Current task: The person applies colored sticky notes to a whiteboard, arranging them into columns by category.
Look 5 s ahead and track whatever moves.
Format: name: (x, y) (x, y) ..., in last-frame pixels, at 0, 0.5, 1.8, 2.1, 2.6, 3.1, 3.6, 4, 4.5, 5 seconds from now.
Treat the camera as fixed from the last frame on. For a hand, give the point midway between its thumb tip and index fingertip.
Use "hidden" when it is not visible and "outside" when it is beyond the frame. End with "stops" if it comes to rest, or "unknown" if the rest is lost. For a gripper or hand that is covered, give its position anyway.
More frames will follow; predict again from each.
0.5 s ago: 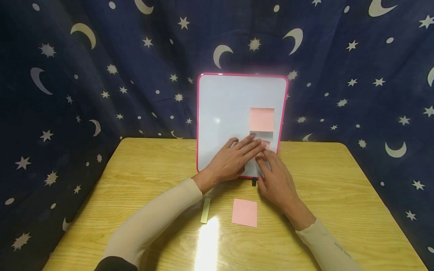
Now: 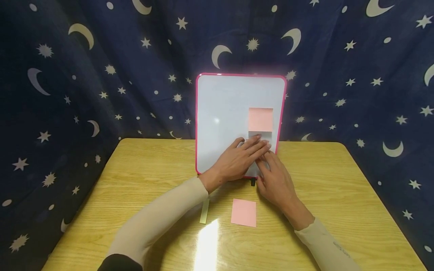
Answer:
left hand: (260, 154) (264, 157) (245, 157) (244, 157) (240, 157) (231, 161) (221, 168) (215, 178) (208, 189) (203, 200)
right hand: (260, 166) (260, 167) (260, 166) (260, 166) (259, 166) (259, 166) (256, 168) (252, 173) (243, 180) (234, 189)

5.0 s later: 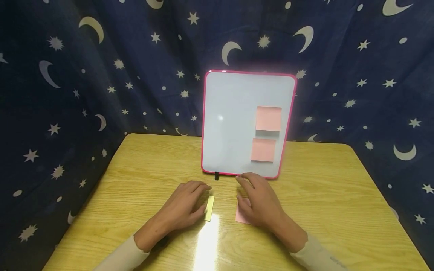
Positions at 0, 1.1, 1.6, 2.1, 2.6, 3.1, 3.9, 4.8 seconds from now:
left hand: (209, 198) (210, 211) stops
right hand: (240, 188) (215, 211) (213, 216) (213, 217) (215, 218) (214, 215) stops

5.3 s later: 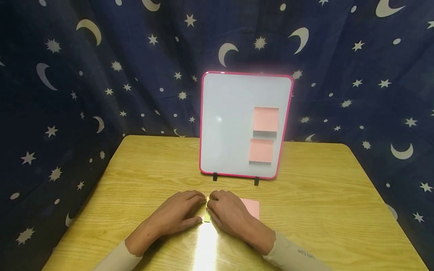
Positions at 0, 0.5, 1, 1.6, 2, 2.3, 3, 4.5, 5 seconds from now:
narrow yellow sticky note: (207, 204) (208, 203) (208, 202) (208, 200) (208, 197) (208, 196) (209, 192) (212, 176) (213, 172)
left hand: (205, 212) (203, 221) (207, 222) (207, 221) (208, 222) (208, 222) (207, 223) (208, 219) (202, 201)
right hand: (210, 211) (213, 207) (213, 206) (212, 202) (212, 198) (213, 195) (214, 192) (217, 180) (219, 176)

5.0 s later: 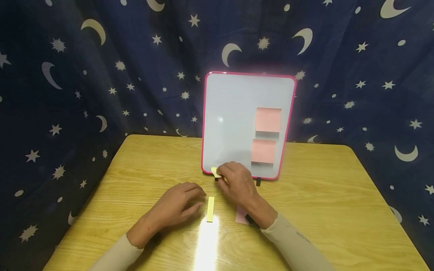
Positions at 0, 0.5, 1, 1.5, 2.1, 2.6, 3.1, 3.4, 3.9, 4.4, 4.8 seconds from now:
narrow yellow sticky note: (216, 172) (216, 164) (218, 154) (220, 141) (225, 125) (225, 116) stops
left hand: (204, 201) (202, 184) (200, 167) (202, 157) stops
right hand: (221, 176) (224, 167) (225, 157) (226, 142) (231, 125) (232, 116) stops

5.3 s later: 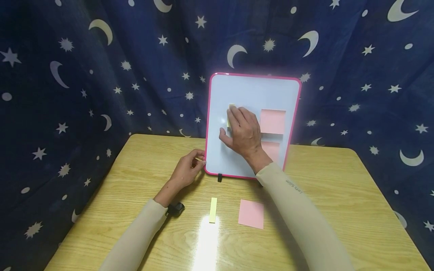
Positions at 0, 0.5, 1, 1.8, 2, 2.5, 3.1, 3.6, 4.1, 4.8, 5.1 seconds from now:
left hand: (207, 159) (207, 159) (207, 158) (207, 158) (207, 158) (207, 158) (206, 159) (202, 159) (204, 163) (207, 177) (207, 185)
right hand: (227, 118) (226, 118) (229, 117) (225, 119) (225, 119) (226, 121) (228, 125) (227, 136) (226, 149) (221, 168) (221, 174)

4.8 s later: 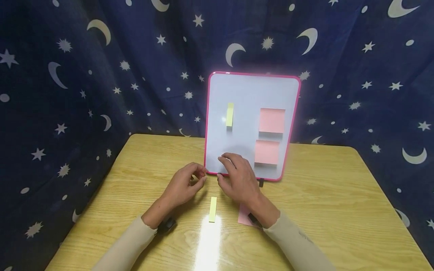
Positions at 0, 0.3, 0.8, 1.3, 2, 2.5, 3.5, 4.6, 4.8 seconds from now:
left hand: (206, 177) (206, 184) (208, 195) (210, 205) (212, 211) (212, 211) (213, 209) (208, 210) (207, 213)
right hand: (221, 167) (220, 174) (220, 184) (217, 203) (216, 214) (215, 214) (213, 214) (217, 206) (218, 205)

